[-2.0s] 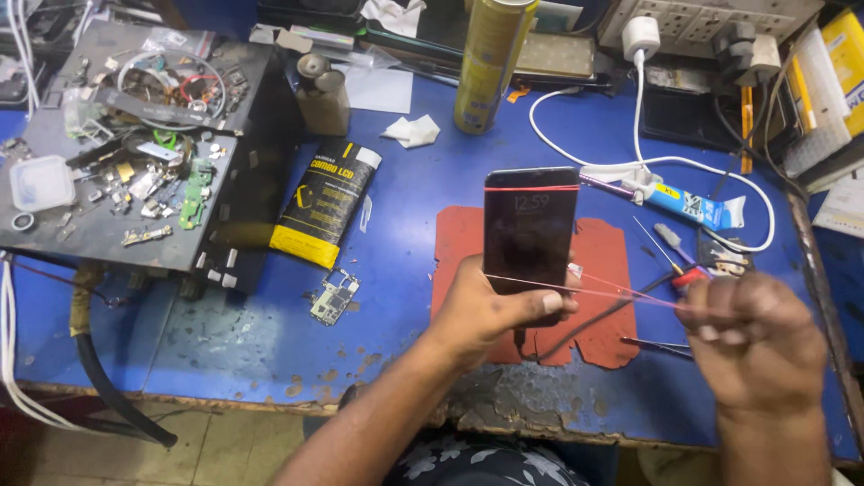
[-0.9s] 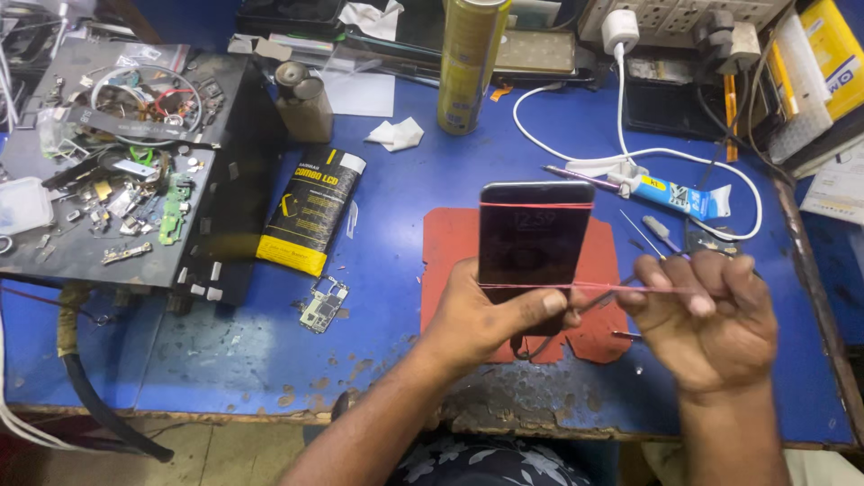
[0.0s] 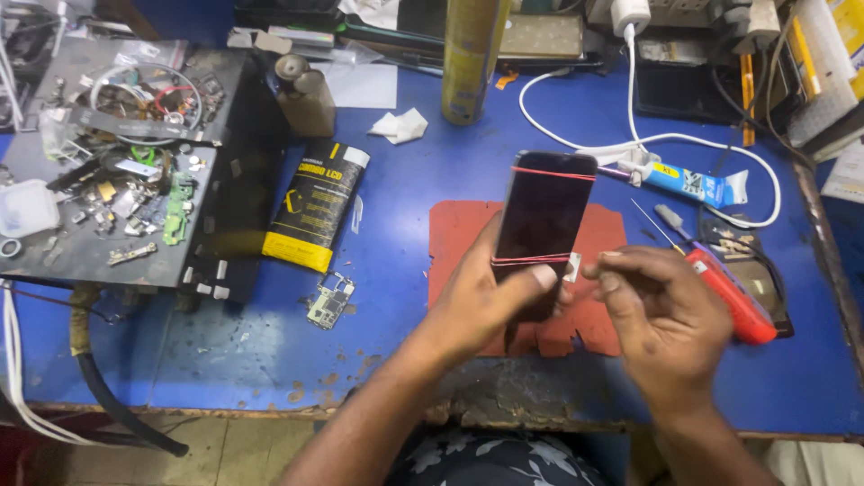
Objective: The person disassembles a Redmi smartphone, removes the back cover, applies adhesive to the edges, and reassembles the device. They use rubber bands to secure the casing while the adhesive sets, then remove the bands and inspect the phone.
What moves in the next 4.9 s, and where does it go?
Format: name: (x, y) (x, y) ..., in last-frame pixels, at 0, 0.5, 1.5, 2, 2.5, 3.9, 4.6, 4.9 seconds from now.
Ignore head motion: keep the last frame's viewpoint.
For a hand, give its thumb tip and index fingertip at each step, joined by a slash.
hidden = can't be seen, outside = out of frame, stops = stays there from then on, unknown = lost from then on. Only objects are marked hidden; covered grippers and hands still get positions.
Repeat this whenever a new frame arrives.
smartphone with light blue back: (540, 235) (527, 248) (512, 274) (507, 285) (505, 287) (518, 242) (501, 225) (490, 258)
pink rubber band: (532, 259) (520, 274) (514, 289) (509, 312) (510, 325) (531, 303) (498, 264) (484, 265)
pink rubber band: (553, 173) (540, 183) (508, 217) (499, 229) (497, 232) (510, 177) hidden hidden
green rubber band: (143, 155) (143, 155) (143, 155) (143, 155) (143, 155) (143, 155) (143, 155) (217, 141)
black charging cable: (628, 277) (654, 258) (647, 270) (642, 272) (637, 274) hidden (527, 346) (514, 345)
left hand: (548, 267)/(551, 225) (471, 257)/(527, 239) (508, 346)/(473, 286) (497, 349)/(470, 315) (491, 346)/(470, 326) (497, 299)/(503, 261) (501, 224)/(510, 218) (498, 216)/(502, 198)
right hand: (606, 274)/(607, 259) (577, 290)/(571, 282) (542, 350)/(550, 297) (542, 359)/(552, 316) (541, 358)/(549, 327) (567, 314)/(587, 297) (188, 171)/(170, 154) (145, 162)/(133, 156)

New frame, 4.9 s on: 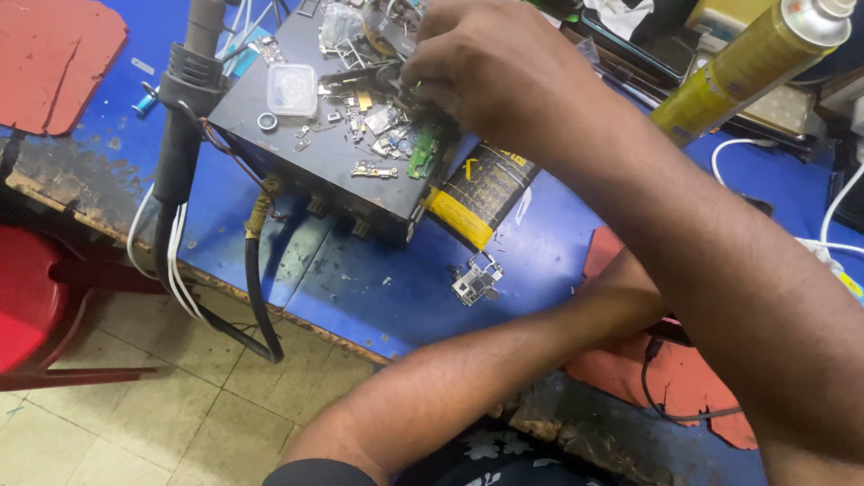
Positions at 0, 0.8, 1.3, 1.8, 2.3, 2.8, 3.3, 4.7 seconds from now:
smartphone with light blue back: (682, 317) (701, 264) (751, 308) (786, 333) (772, 306) (766, 311) (753, 306) (822, 375)
pink rubber band: (671, 321) (677, 325) (715, 363) (741, 381) (736, 376) (731, 371) (755, 374) hidden
pink rubber band: hidden (724, 209) (792, 261) (827, 304) (814, 283) (807, 263) (773, 262) (842, 386)
green rubber band: (506, 97) (849, 164) (807, 319) outside (741, 320) (775, 352) (853, 358) hidden
black charging cable: (682, 417) (714, 408) (773, 423) (793, 432) (772, 420) (777, 423) (820, 434) hidden
left hand: (722, 282)/(723, 262) (710, 288)/(716, 275) (756, 336)/(774, 314) (783, 362)/(797, 344) (763, 339)/(764, 327) (784, 351)/(784, 336) (793, 342)/(801, 326) (772, 377)/(811, 343)
right hand: (426, 93)/(419, 83) outside (827, 327)/(813, 330) outside (781, 346)/(787, 355) outside outside outside

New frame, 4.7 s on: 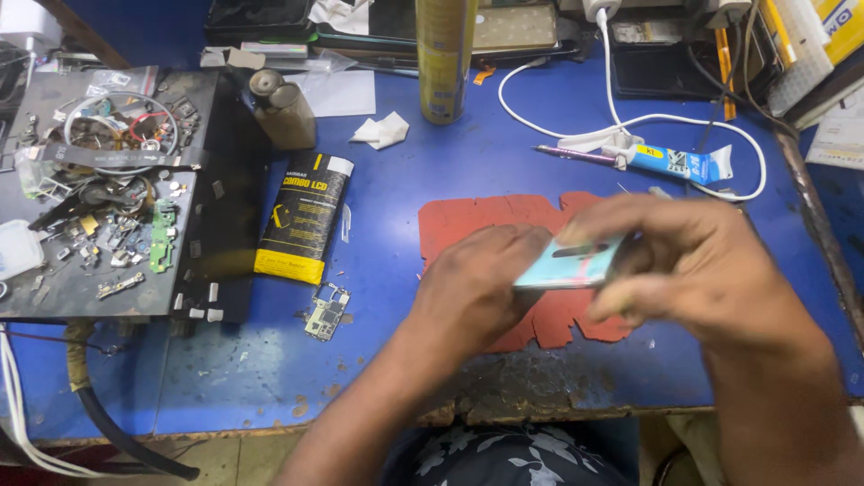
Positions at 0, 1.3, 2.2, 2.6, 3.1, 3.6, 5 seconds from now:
smartphone with light blue back: (567, 266) (507, 246) (505, 263) (510, 257) (519, 255) stops
pink rubber band: hidden (502, 314) (508, 325) (519, 317) (523, 316) (520, 312) (516, 311)
pink rubber band: (583, 267) (513, 182) (502, 193) (507, 197) (520, 197) stops
black charging cable: hidden (532, 351) (564, 376) (554, 380) (560, 372) (560, 370) (560, 357)
left hand: (540, 285)/(544, 244) (460, 243)/(518, 210) (450, 227)/(507, 231) (459, 236)/(507, 234) (469, 235)/(515, 236) (468, 232)/(533, 234) (462, 225)/(554, 251)
right hand: (595, 290)/(566, 234) (566, 263)/(561, 260) (561, 286)/(557, 245) (558, 276)/(557, 242) (562, 276)/(566, 242) (565, 268)/(577, 232) (581, 257)/(573, 211)

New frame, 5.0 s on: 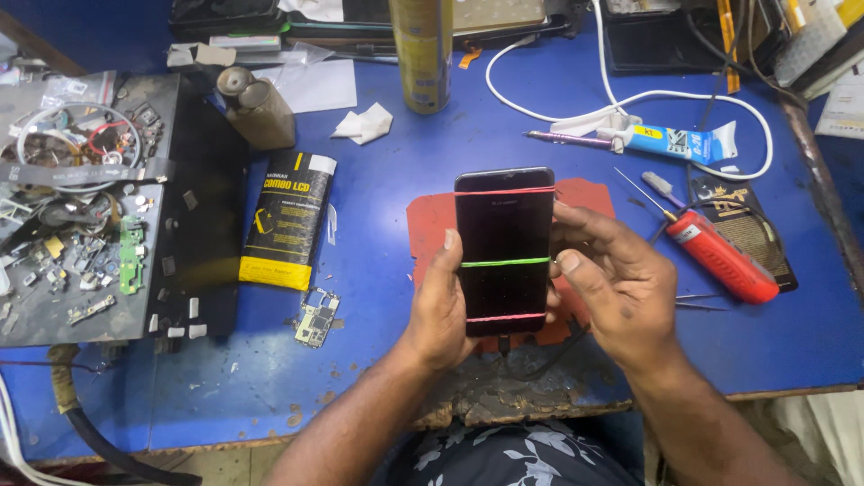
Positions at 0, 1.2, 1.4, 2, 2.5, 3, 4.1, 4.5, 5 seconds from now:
left hand: (445, 228)/(544, 251) (441, 231)/(537, 246) (446, 234)/(538, 249) (445, 237)/(534, 249) (446, 232)/(535, 239) (449, 235)/(523, 247) (449, 233)/(521, 241) stops
right hand: (571, 258)/(562, 210) (564, 267)/(556, 228) (569, 267)/(560, 229) (567, 272)/(558, 231) (562, 269)/(561, 234) (557, 269)/(565, 215) (559, 270)/(563, 235) (558, 271)/(567, 217) (559, 275)/(567, 220)

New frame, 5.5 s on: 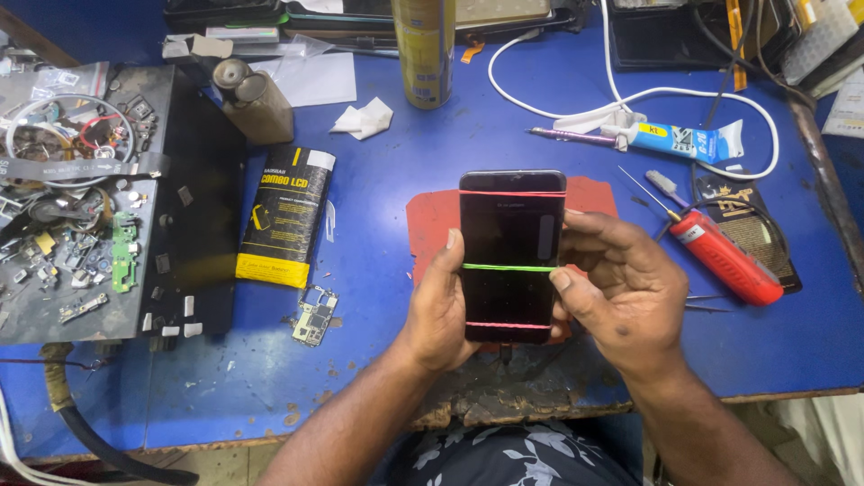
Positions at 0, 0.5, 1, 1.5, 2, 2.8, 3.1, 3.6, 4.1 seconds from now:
smartphone with light blue back: (512, 257) (507, 256) (507, 256) (507, 260) (524, 267) (467, 316) (464, 326) (485, 328) (474, 279)
pink rubber band: (512, 193) (507, 191) (507, 191) (507, 190) (483, 236) (425, 318) (424, 321) hidden hidden
green rubber band: (509, 267) (506, 267) (505, 266) (507, 266) (543, 287) hidden hidden (486, 333) (493, 287)
black charging cable: (553, 364) (552, 365) (551, 366) (550, 370) (591, 312) (663, 213) stops
left hand: (449, 235)/(522, 241) (447, 229)/(519, 237) (445, 233)/(520, 248) (447, 231)/(515, 237) (440, 273)/(423, 194) (434, 327)/(417, 291) (423, 324)/(410, 293) (415, 307)/(411, 291) (395, 253)/(408, 229)
right hand: (561, 273)/(572, 218) (560, 275)/(565, 238) (560, 273)/(565, 239) (551, 281)/(571, 233) (554, 294)/(560, 263) (494, 330)/(483, 308) (491, 338)/(475, 312) (496, 341)/(485, 308) (489, 294)/(479, 272)

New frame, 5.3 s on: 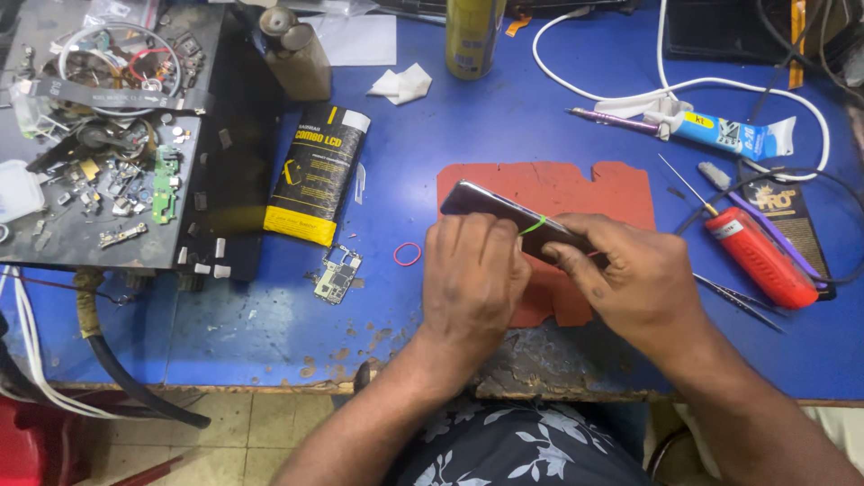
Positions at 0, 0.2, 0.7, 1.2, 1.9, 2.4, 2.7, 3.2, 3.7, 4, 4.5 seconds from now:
smartphone with light blue back: (524, 225) (526, 225) (530, 224) (551, 248) (567, 231) (564, 236) (576, 240) (562, 242) (532, 252) (533, 252) (543, 226)
pink rubber band: hidden hidden hidden hidden hidden hidden hidden hidden (586, 250) (591, 251) (597, 206)
green rubber band: (535, 224) (537, 225) (532, 226) (471, 227) (520, 226) (510, 227) (480, 214) (432, 194) stops
left hand: (516, 245)/(514, 227) (528, 254)/(525, 231) (526, 241)/(508, 237) (449, 208)/(418, 186) (469, 214)/(469, 202) (477, 204)/(480, 198) (466, 196)/(474, 189) (532, 261)/(522, 207) (506, 266)/(506, 240) (499, 264)/(504, 248) (485, 214)/(511, 245)
right hand: (557, 247)/(556, 218) (552, 250)/(559, 219) (551, 251)/(552, 219) (597, 258)/(587, 233) (607, 247)/(606, 220) (605, 255)/(602, 229) (605, 255)/(603, 231) (604, 258)/(592, 236) (610, 273)/(604, 232) (661, 253)/(634, 238) (613, 228)/(627, 167)

